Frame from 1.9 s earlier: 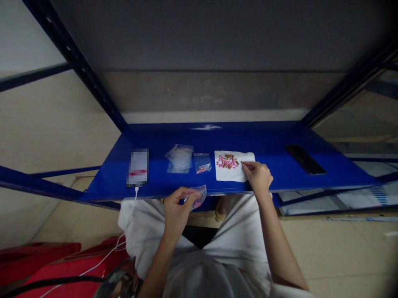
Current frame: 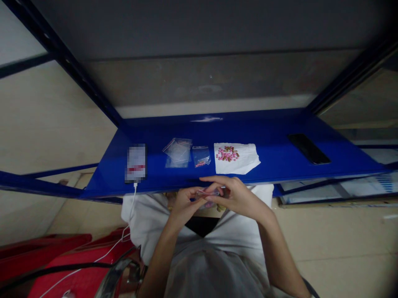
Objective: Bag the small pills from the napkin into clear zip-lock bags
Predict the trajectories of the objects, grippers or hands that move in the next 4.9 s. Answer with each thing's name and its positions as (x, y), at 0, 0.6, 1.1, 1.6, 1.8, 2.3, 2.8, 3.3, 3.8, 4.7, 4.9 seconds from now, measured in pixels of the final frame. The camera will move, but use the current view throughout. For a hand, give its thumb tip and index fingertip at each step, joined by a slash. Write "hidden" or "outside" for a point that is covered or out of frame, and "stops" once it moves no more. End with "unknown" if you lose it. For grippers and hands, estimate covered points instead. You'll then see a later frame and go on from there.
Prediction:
clear zip-lock bag: (210, 198) (205, 195) (202, 190) (202, 175) (199, 174) (202, 176) stops
left hand: (212, 196)/(213, 194) (202, 183)/(208, 185) (197, 176)/(208, 180) (185, 169)/(192, 160) (184, 170)/(189, 164) (197, 163)/(198, 165) (197, 165)/(198, 167) (198, 167)/(200, 167) (198, 168)/(200, 168) (196, 166)/(201, 168) (203, 170)/(200, 159)
right hand: (207, 197)/(200, 181) (204, 195)/(197, 175) (207, 186)/(204, 168) (210, 165)/(208, 165) (207, 164)/(205, 164) (208, 164)/(206, 165) (206, 165)/(206, 167) (204, 167)/(204, 167) stops

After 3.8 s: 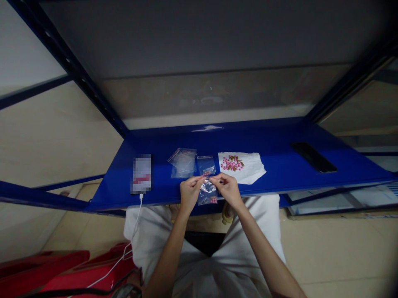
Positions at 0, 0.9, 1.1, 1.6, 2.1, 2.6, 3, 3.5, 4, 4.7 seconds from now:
clear zip-lock bag: (207, 190) (207, 191) (208, 188) (207, 164) stops
clear zip-lock bag: hidden hidden hidden (181, 162) (209, 185) (208, 194) (203, 192) (217, 189) (211, 188) (206, 190)
left hand: (204, 178)/(206, 178) (202, 176)/(207, 178) (209, 180)/(206, 169) (183, 166)/(185, 165) (201, 195)/(209, 196) (200, 202)/(206, 206) (197, 191)/(195, 190) (213, 191)/(216, 206) (210, 190)/(215, 205) (208, 193)/(212, 198)
right hand: (210, 178)/(210, 181) (209, 177)/(211, 178) (209, 177)/(210, 178) (207, 153)/(210, 151) (218, 163)/(209, 170) (215, 185)/(213, 185) (214, 189)/(211, 191) (216, 198)/(215, 203) (214, 195)/(213, 199) (214, 192)/(211, 194)

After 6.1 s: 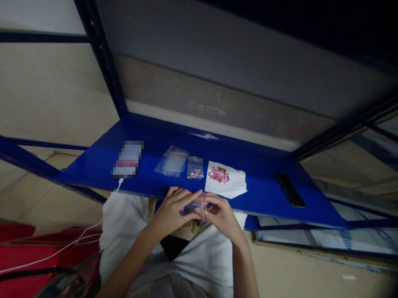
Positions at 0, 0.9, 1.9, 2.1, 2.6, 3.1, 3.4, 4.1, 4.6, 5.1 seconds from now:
clear zip-lock bag: (194, 207) (192, 189) (197, 180) (198, 178) (203, 181) (204, 181) (196, 179) (207, 179) stops
left hand: (199, 215)/(203, 192) (198, 195)/(195, 177) (200, 184)/(200, 171) (202, 182)/(201, 168) (207, 188)/(210, 173) (205, 186)/(209, 174) (196, 175)/(201, 167) (207, 185)/(208, 172) stops
right hand: (196, 210)/(193, 202) (229, 182)/(228, 179) (225, 182)/(226, 180) (224, 184)/(224, 184) (225, 180)/(225, 180) (227, 183)/(225, 180) (223, 180)/(224, 180) (214, 182)/(212, 179) (225, 181)/(224, 177) (226, 179)/(226, 178)

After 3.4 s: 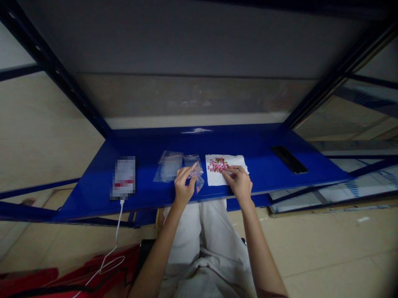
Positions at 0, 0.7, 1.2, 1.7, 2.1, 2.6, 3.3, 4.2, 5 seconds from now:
clear zip-lock bag: (196, 177) (207, 174) stops
left hand: (194, 174)/(197, 164) (208, 180)/(205, 167) stops
right hand: (224, 170)/(224, 170) (213, 176)/(212, 173) (225, 171)/(223, 167) (226, 168)/(226, 167) (222, 166)/(222, 166) (210, 172)/(207, 171) (224, 168)/(225, 168) (230, 166)/(231, 164) (214, 176)/(214, 174)

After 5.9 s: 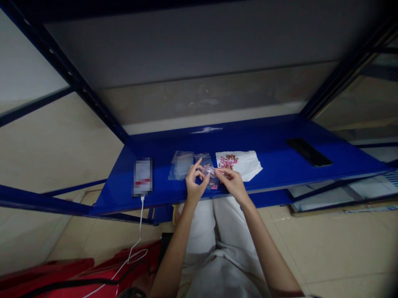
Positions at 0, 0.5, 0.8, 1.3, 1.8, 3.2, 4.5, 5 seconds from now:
clear zip-lock bag: (210, 177) (211, 180) (215, 180) (216, 182) (217, 185) (215, 186) (205, 163) (205, 163)
clear zip-lock bag: hidden hidden hidden hidden hidden hidden (191, 183) (199, 210)
left hand: (209, 173)/(201, 158) (209, 169)/(207, 166) (211, 170)/(211, 171) (212, 170)/(211, 175) (213, 172)/(216, 174) (210, 170)/(213, 174) (188, 188)/(196, 186) (184, 217)/(195, 214)
right hand: (215, 172)/(213, 171) (218, 171)/(215, 171) (220, 169)/(218, 171) (220, 170)/(219, 171) (218, 172)/(220, 177) (218, 171)/(217, 176) (211, 163)/(201, 171) (215, 205)/(209, 202)

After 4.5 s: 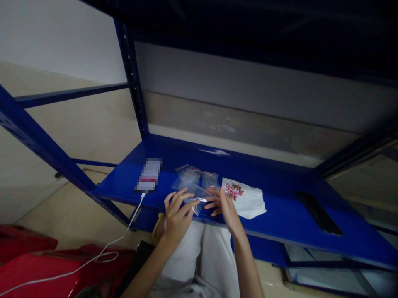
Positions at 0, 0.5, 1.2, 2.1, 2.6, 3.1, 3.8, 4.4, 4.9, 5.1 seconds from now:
clear zip-lock bag: (195, 198) (196, 228) (206, 243) (214, 249) (205, 243) (206, 235) (216, 232) (215, 207) (215, 198) (217, 200)
left hand: (191, 202)/(200, 203) (179, 230)/(190, 231) (204, 241)/(202, 255) (207, 256)/(210, 268) (203, 245)/(205, 253) (204, 242)/(205, 250) (225, 240)/(227, 226) (221, 217)/(220, 196) (222, 209)/(219, 188) (224, 212)/(222, 190)
right hand: (220, 186)/(206, 190) (214, 229)/(208, 223) (212, 248)/(208, 240) (209, 269)/(208, 258) (212, 247)/(209, 247) (218, 239)/(221, 240) (219, 233)/(213, 233) (240, 206)/(238, 202) (239, 196)/(239, 197) (237, 197)/(236, 195)

